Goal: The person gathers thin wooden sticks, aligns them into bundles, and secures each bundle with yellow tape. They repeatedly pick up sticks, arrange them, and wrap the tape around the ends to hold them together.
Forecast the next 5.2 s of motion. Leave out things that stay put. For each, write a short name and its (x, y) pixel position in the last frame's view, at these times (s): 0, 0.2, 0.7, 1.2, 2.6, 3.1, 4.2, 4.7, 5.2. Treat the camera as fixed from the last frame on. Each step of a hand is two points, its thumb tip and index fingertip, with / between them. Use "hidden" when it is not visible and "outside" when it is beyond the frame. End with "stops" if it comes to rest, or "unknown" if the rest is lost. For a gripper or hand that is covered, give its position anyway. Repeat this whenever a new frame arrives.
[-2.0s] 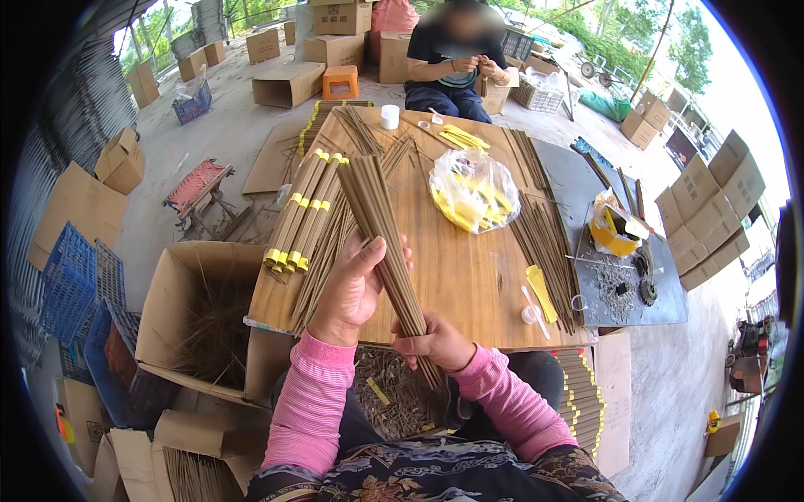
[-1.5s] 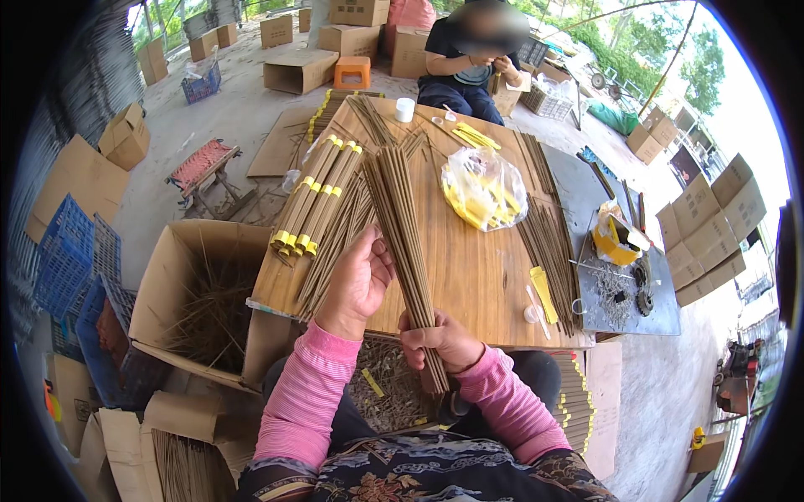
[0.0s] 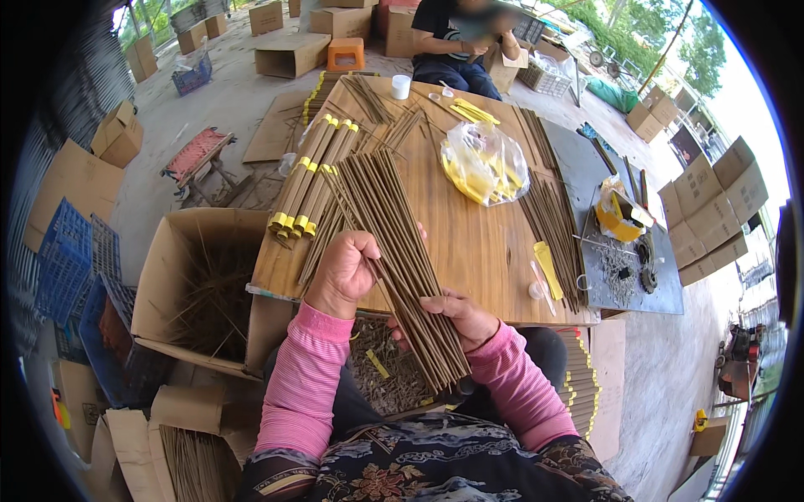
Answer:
large bundle of wooden sticks: (400, 266) (402, 265) (402, 269) (402, 267) (399, 260) (401, 276) (355, 257) (404, 277) (409, 264)
left hand: (372, 249)/(410, 223) (385, 244)/(410, 221) (368, 246)/(404, 217) (386, 228)/(403, 215) (383, 225)/(393, 216) (382, 221)/(400, 220) (327, 200)/(336, 200) (404, 230)/(406, 225) (390, 229)/(391, 211)
right hand: (426, 300)/(399, 299) (427, 301)/(399, 298) (438, 288)/(397, 294) (429, 283)/(402, 282) (420, 302)/(407, 290) (417, 302)/(403, 300) (450, 337)/(448, 347) (430, 317)/(393, 299) (422, 339)/(402, 321)

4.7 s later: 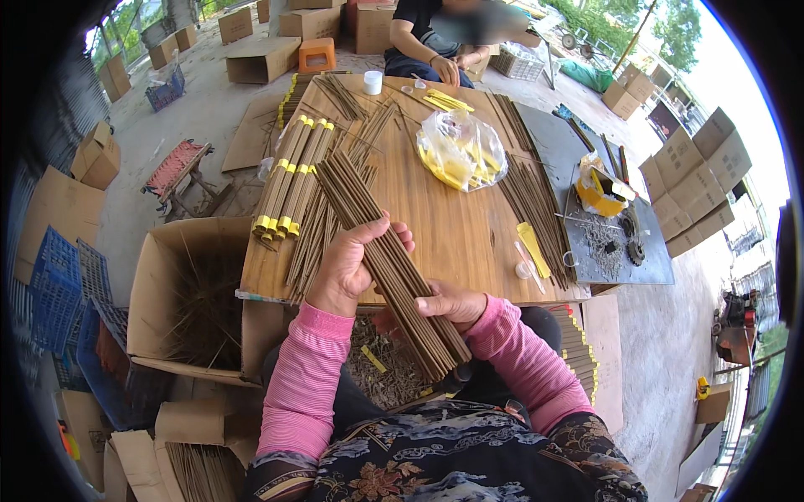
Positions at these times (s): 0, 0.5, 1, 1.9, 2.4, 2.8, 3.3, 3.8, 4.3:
large bundle of wooden sticks: (391, 267) (394, 254) (390, 261) (389, 254) (388, 245) (398, 243) (403, 252) stops
left hand: (386, 221)/(388, 216) (373, 221)/(373, 203) (346, 197)/(363, 194) (355, 209)/(360, 195) (347, 215)/(349, 191) (392, 232)/(394, 210) (396, 239)/(396, 225) (388, 237)/(394, 226) (388, 235)/(394, 225)
right hand: (420, 304)/(381, 291) (414, 328)/(393, 312) (413, 327)/(396, 312) (409, 321)/(404, 313) (417, 321)/(410, 309) (414, 316)/(405, 302) (424, 283)/(401, 287) stops

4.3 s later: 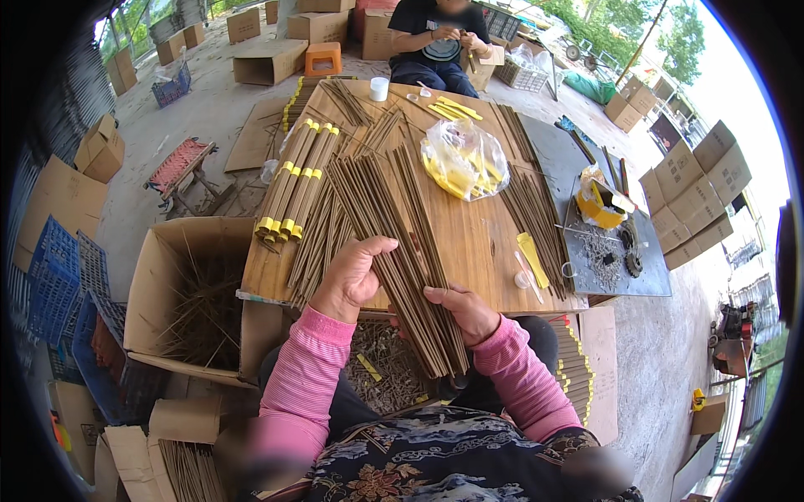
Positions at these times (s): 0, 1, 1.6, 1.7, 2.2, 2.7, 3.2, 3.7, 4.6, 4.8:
large bundle of wooden sticks: (402, 260) (403, 266) (402, 264) (402, 263) (407, 263) (400, 261) (415, 205) (388, 204) (366, 272) (361, 274)
left hand: (390, 241)/(396, 231) (380, 243)/(403, 231) (379, 242)/(388, 233) (377, 244)/(389, 234) (376, 241)/(368, 244) (406, 223)/(398, 219) (450, 209)/(428, 174) (431, 196)/(413, 177) (353, 227)/(362, 240) (345, 228)/(359, 242)
right hand: (428, 289)/(404, 289) (431, 294)/(406, 291) (419, 295)/(404, 282) (420, 294)/(406, 280) (425, 293)/(411, 279) (393, 303)/(393, 276) (396, 246)/(411, 214) (396, 262)/(404, 244) (385, 294)/(387, 298) (379, 292)/(382, 295)

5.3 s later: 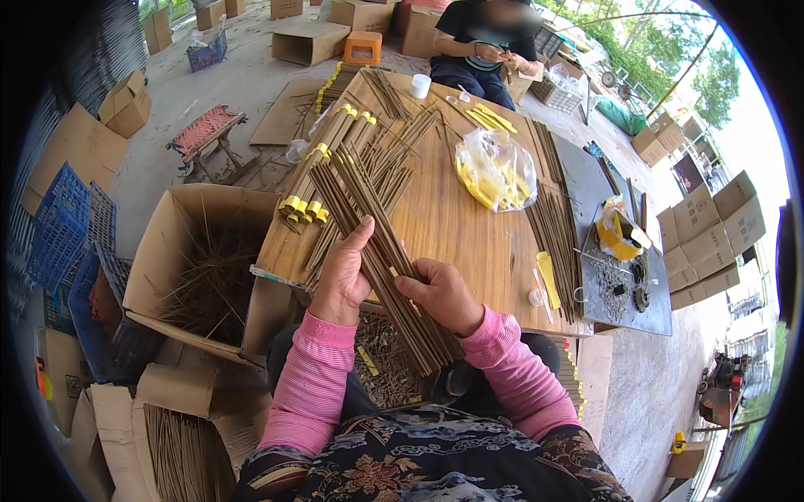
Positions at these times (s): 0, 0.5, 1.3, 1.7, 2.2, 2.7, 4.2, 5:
large bundle of wooden sticks: (381, 267) (338, 267) (341, 264) (436, 199) (470, 217) (458, 291) (452, 335) (430, 325)
small bunch of wooden sticks: (389, 243) (428, 252) (387, 229) hidden hidden hidden hidden hidden
left hand: (367, 218)/(383, 228) (320, 211)/(319, 223) (330, 211)/(331, 222) (469, 196)/(454, 192) (495, 224)/(482, 227) (481, 233)/(467, 249) (477, 279)/(465, 288) (458, 275)/(446, 276)
right hand: (399, 282)/(403, 283) (420, 248)/(421, 258) (394, 243)/(399, 234) (480, 244)/(469, 240) (476, 279)/(484, 252) (441, 347)/(446, 350) (432, 382)/(433, 378) (422, 373)/(434, 366)

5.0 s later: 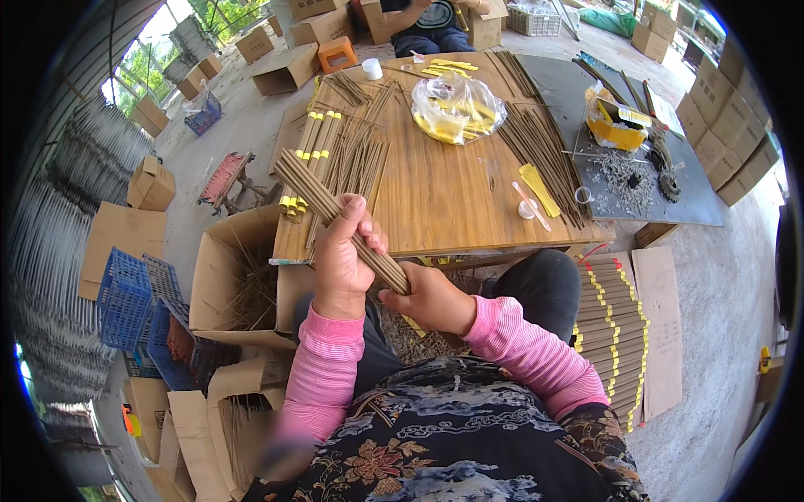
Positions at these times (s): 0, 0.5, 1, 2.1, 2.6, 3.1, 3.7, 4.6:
large bundle of wooden sticks: (364, 248) (358, 250) (364, 254) (359, 252) (348, 256) (331, 254) (322, 253) (279, 250)
left hand: (356, 198)/(355, 203) (348, 204)/(350, 210) (350, 202)/(352, 209) (352, 204)/(350, 213) (339, 216)/(343, 227) (324, 219)/(331, 237) (312, 221)/(320, 236) (247, 224)/(259, 236)
right hand: (382, 297)/(398, 291) (378, 300)/(392, 294) (379, 313)/(394, 313) (381, 305)/(398, 297) (380, 310)/(393, 295) (382, 293)/(397, 282) (374, 292)/(384, 281) (420, 226)/(430, 231)

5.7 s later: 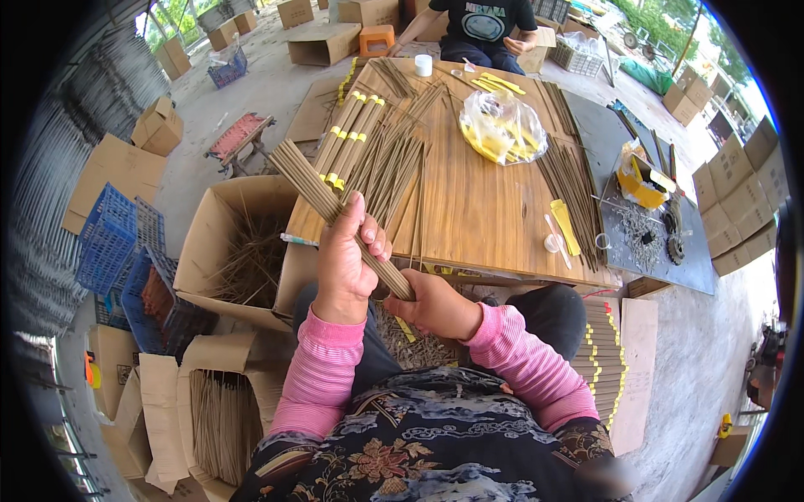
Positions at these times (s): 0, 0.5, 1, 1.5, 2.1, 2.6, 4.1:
large bundle of wooden sticks: (359, 240) (362, 241) (358, 243) (354, 240) (341, 244) (350, 243) (356, 240)
left hand: (352, 194)/(356, 223) (350, 195)/(359, 221) (362, 206)/(363, 228) (362, 208)/(367, 224) (344, 218)/(359, 245) (346, 216)/(366, 243) (352, 213)/(368, 231)
right hand: (385, 305)/(397, 300) (387, 310)/(398, 307) (385, 307)/(401, 294) (395, 301)/(410, 291) (394, 300)/(409, 288) (390, 302)/(406, 290) (403, 297)/(413, 288)

